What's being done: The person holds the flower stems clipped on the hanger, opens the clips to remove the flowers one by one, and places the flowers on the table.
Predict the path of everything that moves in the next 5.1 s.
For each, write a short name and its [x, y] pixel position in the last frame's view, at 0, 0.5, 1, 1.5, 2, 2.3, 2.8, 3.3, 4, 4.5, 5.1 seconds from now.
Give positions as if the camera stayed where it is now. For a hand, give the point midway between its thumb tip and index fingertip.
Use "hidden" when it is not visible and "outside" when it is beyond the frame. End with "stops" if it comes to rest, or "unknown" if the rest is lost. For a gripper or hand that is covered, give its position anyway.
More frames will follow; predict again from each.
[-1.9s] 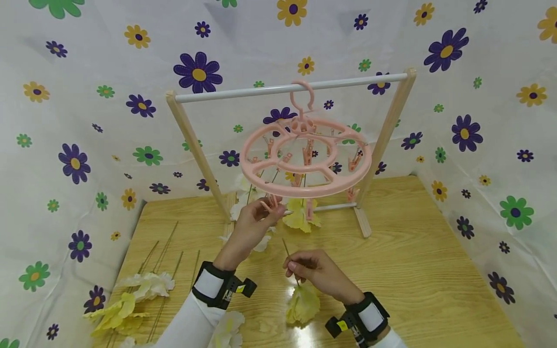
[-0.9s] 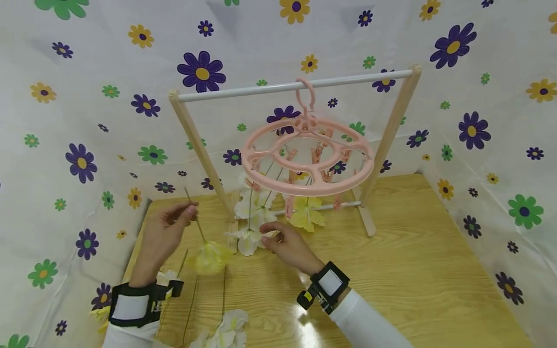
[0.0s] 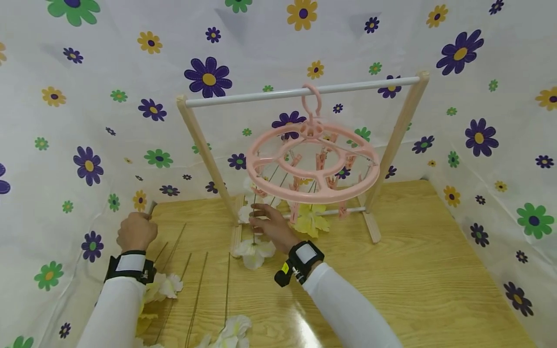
white artificial flower: [254, 252] [278, 283] [297, 295] [301, 305] [307, 307] [311, 313] [310, 315] [302, 309] [237, 290] [164, 286] [168, 303]
left hand: [148, 218] [150, 228] [167, 216] [261, 214] [286, 217] [282, 210] [278, 204] [272, 225] [229, 223] [173, 209] [173, 231]
right hand: [245, 208] [259, 237] [272, 248] [280, 257] [286, 259] [287, 262] [286, 265] [280, 256] [261, 249] [273, 207] [262, 203]

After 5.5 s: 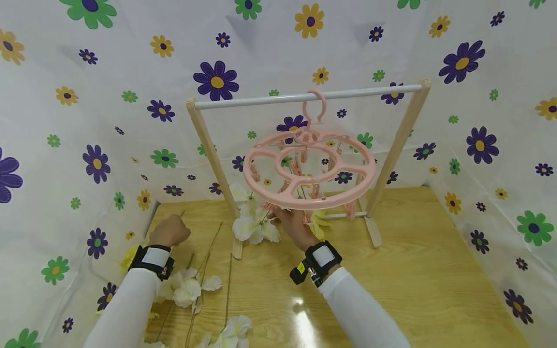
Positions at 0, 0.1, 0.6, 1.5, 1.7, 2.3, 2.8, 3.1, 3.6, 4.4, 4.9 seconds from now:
white artificial flower: [255, 226] [253, 235] [280, 287] [294, 289] [295, 295] [301, 318] [281, 304] [252, 289] [171, 281] [150, 276] [143, 259]
white artificial flower: [244, 198] [244, 198] [244, 198] [244, 198] [244, 198] [244, 198] [244, 198] [244, 198] [244, 198] [244, 198] [258, 212]
left hand: [180, 231] [186, 227] [245, 214] [291, 203] [291, 201] [292, 199] [279, 215] [273, 246] [208, 222] [167, 221] [188, 212]
right hand: [265, 202] [266, 201] [277, 215] [283, 230] [283, 235] [287, 254] [279, 248] [273, 237] [246, 243] [244, 194] [252, 201]

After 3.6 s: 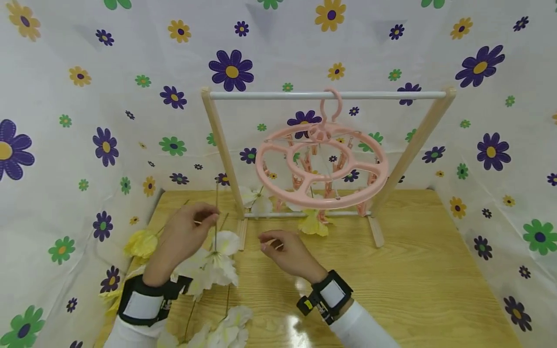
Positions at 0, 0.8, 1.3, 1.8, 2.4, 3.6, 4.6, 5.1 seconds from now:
white artificial flower: [219, 257] [168, 259] [170, 240] stops
white artificial flower: [256, 200] [256, 200] [275, 203] [285, 280] [295, 287] [314, 310] [224, 265] [201, 261]
yellow artificial flower: [314, 223] [314, 223] [314, 223] [314, 223] [314, 223] [314, 223] [314, 223] [316, 241]
left hand: [216, 212] [173, 209] [195, 201] [264, 212] [288, 218] [294, 218] [222, 221] [199, 216]
right hand: [252, 234] [251, 186] [260, 193] [277, 219] [285, 243] [296, 252] [288, 250] unknown

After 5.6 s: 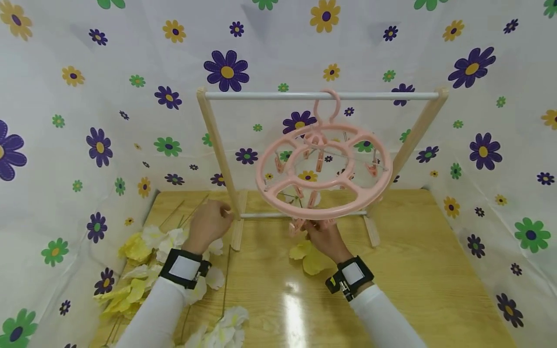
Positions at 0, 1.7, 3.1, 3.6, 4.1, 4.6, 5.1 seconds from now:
yellow artificial flower: [312, 257] [314, 296] [180, 233] [172, 233] [173, 237] [180, 233] [180, 233]
white artificial flower: [292, 197] [292, 197] [292, 197] [292, 197] [262, 199] [275, 202] [299, 244]
right hand: [290, 217] [291, 250] unknown

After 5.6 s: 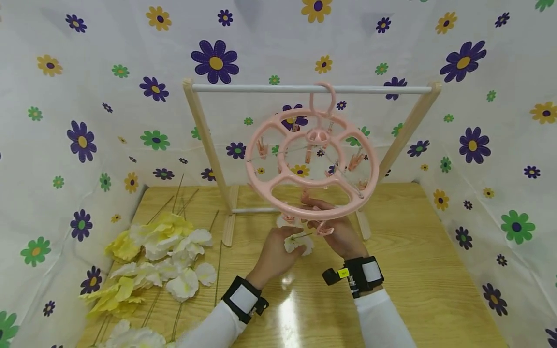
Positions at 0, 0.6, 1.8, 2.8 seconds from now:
white artificial flower: [296, 238] [276, 249] [243, 275] [146, 223]
left hand: [294, 233] [295, 238] [243, 245] [138, 164]
right hand: [299, 204] [310, 224] [320, 209] [311, 231]

